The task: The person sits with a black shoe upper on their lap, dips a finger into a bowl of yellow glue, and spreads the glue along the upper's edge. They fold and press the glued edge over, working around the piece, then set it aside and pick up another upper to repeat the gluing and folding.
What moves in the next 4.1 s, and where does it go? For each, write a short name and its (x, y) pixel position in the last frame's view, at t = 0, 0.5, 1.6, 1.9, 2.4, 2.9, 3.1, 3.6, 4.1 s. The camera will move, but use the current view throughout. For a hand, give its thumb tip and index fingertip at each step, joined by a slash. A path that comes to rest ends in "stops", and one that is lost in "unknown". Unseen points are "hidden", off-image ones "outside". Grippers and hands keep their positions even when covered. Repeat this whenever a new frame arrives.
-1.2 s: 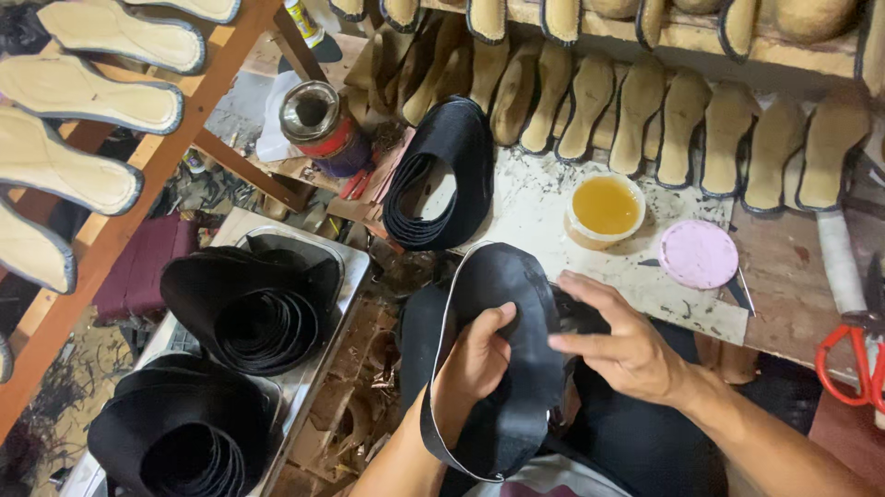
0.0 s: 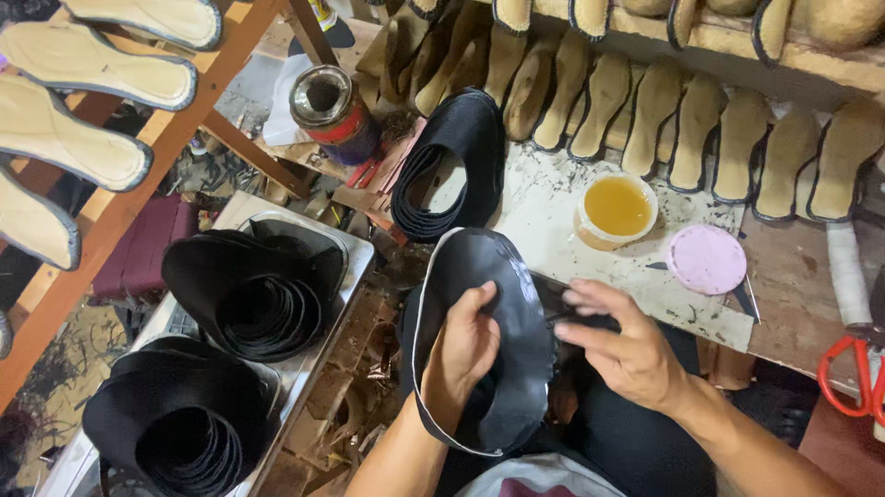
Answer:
black shoe upper: (487, 342) (486, 341) (493, 334) (501, 327) (495, 328) (505, 305) (499, 304) (458, 315) (576, 370)
left hand: (490, 286)/(507, 276) (518, 315)/(513, 328) (520, 309)/(515, 327) (527, 301)/(515, 327) (527, 314)/(541, 318) (529, 312)/(547, 308) (529, 312)/(549, 308) (517, 300)/(513, 317) (620, 417)/(624, 402)
right hand: (571, 342)/(554, 323) (594, 255)/(608, 211) (593, 348)/(557, 334) (587, 352)/(556, 335) (574, 358)/(566, 326) (584, 348)/(557, 336) (583, 354)/(559, 341) (577, 401)/(597, 348) (641, 496)/(714, 449)

